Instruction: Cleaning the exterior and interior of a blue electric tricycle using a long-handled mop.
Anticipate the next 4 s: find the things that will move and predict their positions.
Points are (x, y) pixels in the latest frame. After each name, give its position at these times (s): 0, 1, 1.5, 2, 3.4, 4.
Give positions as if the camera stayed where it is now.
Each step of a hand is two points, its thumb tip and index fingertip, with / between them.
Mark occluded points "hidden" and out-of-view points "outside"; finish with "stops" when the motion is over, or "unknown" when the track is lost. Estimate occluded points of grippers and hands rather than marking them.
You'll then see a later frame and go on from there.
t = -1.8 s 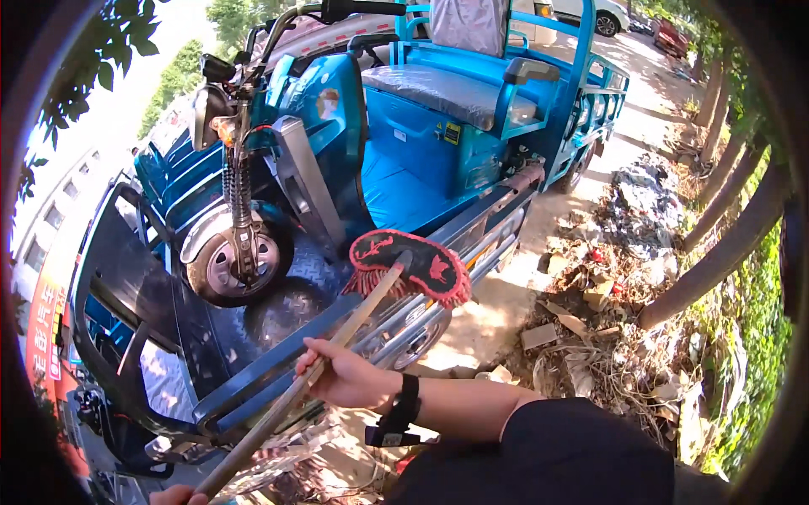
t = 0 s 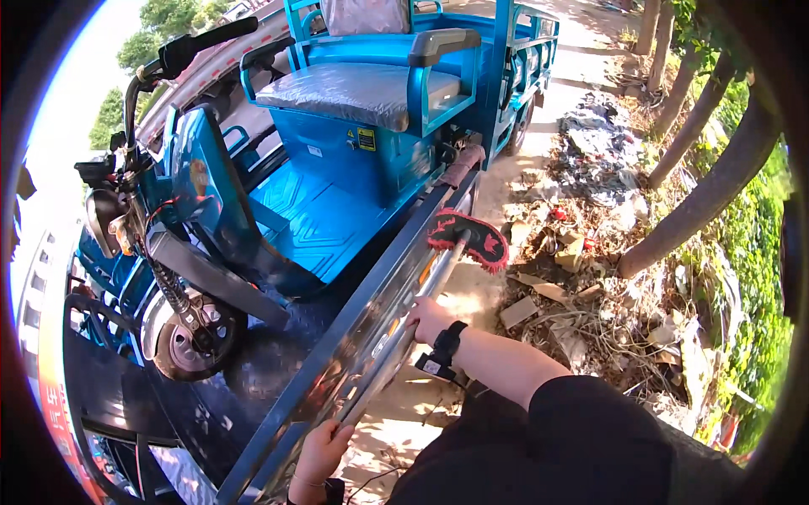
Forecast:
long-handled mop with red fringed head: (447, 265) (492, 200) (531, 303) (510, 254) (403, 397) (331, 464)
left hand: (356, 425)/(351, 430) (447, 288)/(443, 306) (472, 354)/(458, 357) (461, 344)/(445, 349) outside outside
right hand: (414, 315)/(422, 319) (462, 230)/(463, 237) (499, 307)/(501, 319) (481, 269)/(483, 279) (397, 374)/(403, 382) outside

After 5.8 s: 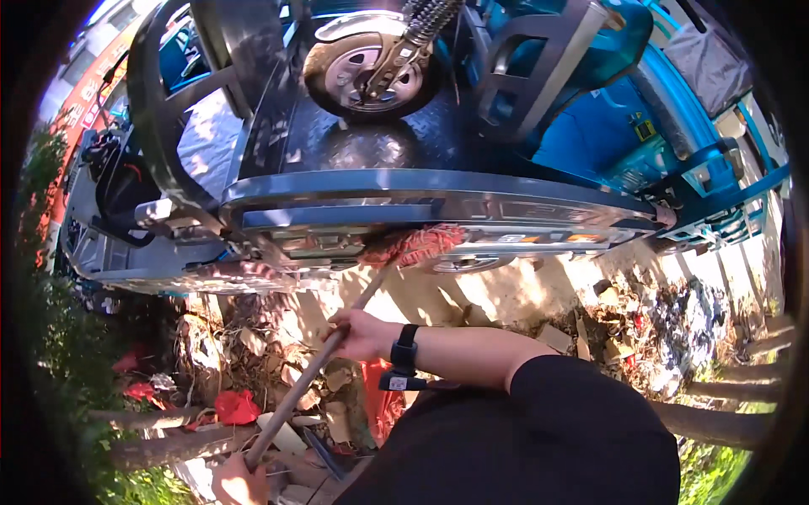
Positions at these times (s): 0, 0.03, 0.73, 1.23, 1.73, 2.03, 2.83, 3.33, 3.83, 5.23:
long-handled mop with red fringed head: (369, 293) (351, 294) (301, 307) (443, 283) (562, 262) (609, 259) (591, 261) (548, 279) (618, 263) (444, 289)
left hand: (263, 460)/(248, 466) (257, 468)/(244, 475) (256, 484)/(245, 485) (320, 418)/(307, 419) (469, 343)/(450, 343) (554, 298)/(534, 296) (536, 289)/(520, 286) (522, 321)/(518, 321) (600, 286)/(596, 283) (390, 429)/(382, 423)
right hand: (330, 317)/(332, 323) (314, 322)/(317, 328) (280, 334)/(283, 340) (405, 299)/(411, 305) (525, 272)/(524, 274) (575, 270)/(574, 272) (546, 259)/(544, 263) (492, 295)/(494, 297) (581, 268)/(579, 269) (417, 313)/(418, 316)

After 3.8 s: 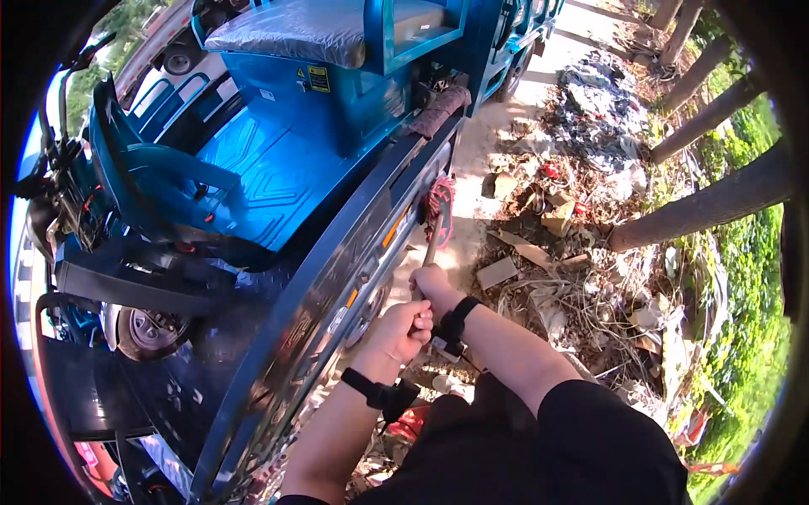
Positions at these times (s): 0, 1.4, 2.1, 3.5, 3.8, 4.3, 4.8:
long-handled mop with red fringed head: (435, 235) (326, 428) outside (338, 471) outside outside outside
left hand: (426, 304)/(419, 308) outside outside outside outside outside outside
right hand: (410, 276)/(410, 277) (345, 434)/(349, 434) outside (344, 417)/(343, 412) (305, 481)/(303, 478) (311, 503)/(311, 501) (309, 483)/(309, 481)

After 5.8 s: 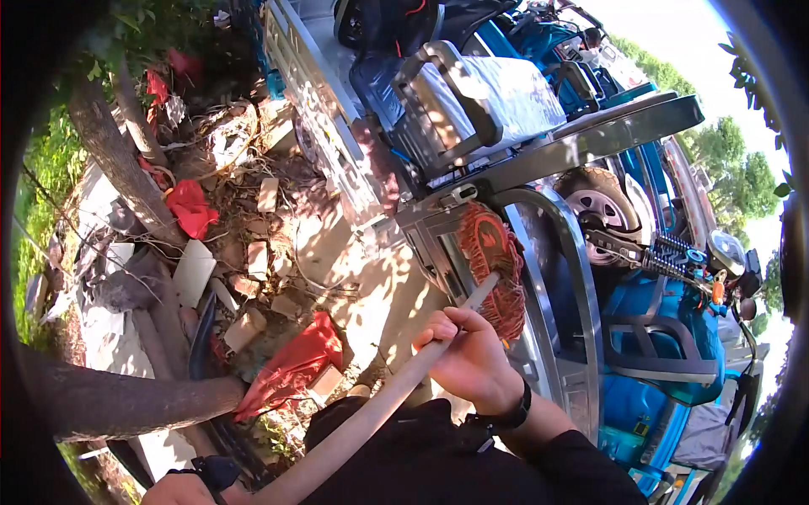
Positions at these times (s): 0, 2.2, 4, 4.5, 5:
long-handled mop with red fringed head: (475, 299) (590, 363) (561, 284) (576, 397) (570, 425)
right hand: (451, 310)/(459, 325) (523, 339)/(523, 351) (493, 256)/(488, 262) (561, 390)/(556, 392) (576, 414)/(569, 415)

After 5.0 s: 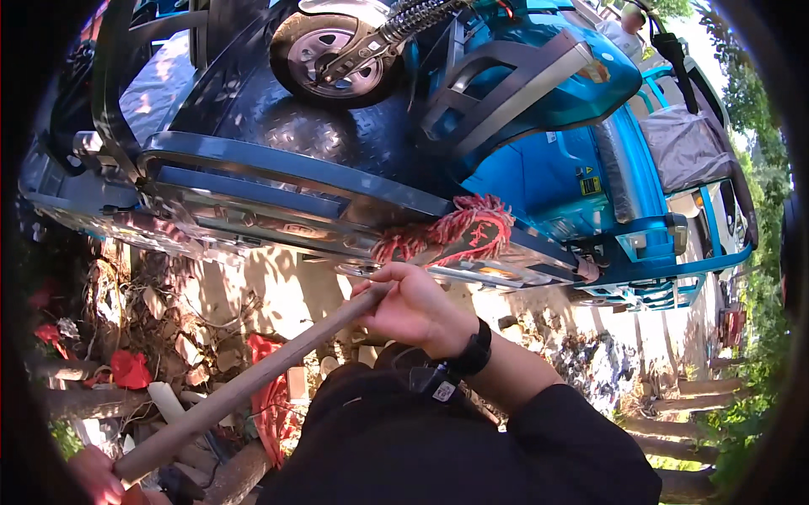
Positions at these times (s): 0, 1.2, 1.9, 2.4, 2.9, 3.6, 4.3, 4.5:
long-handled mop with red fringed head: (382, 288) (395, 288) (267, 293) (419, 304) (384, 312) (222, 332) (375, 309) (427, 304)
right hand: (372, 272)/(369, 278) (387, 278)/(390, 283) (278, 277)/(285, 282) (435, 289)/(442, 294) (400, 300)/(411, 301) (244, 302)/(252, 303) (383, 296)/(391, 303) (431, 298)/(435, 304)

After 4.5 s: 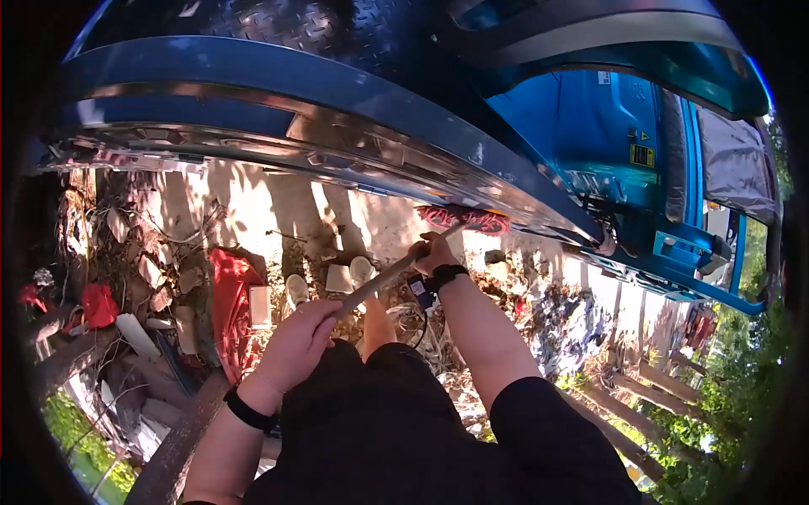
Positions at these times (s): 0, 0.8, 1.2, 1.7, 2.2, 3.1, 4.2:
long-handled mop with red fringed head: (417, 252) (513, 255) (487, 252) (306, 278) (393, 302) (213, 465) (55, 226)
left hand: (332, 323)/(337, 307) (462, 316)/(467, 291) (399, 343)/(412, 310) (157, 475)/(168, 429) (220, 456)/(250, 428) (114, 457)/(133, 462) (192, 422)/(193, 425)
right hand: (422, 234)/(426, 242) (500, 257)/(498, 262) (487, 242)/(482, 254) (304, 266)/(299, 278) (377, 269)/(382, 281) (312, 321)/(290, 345) (79, 333)/(87, 336)

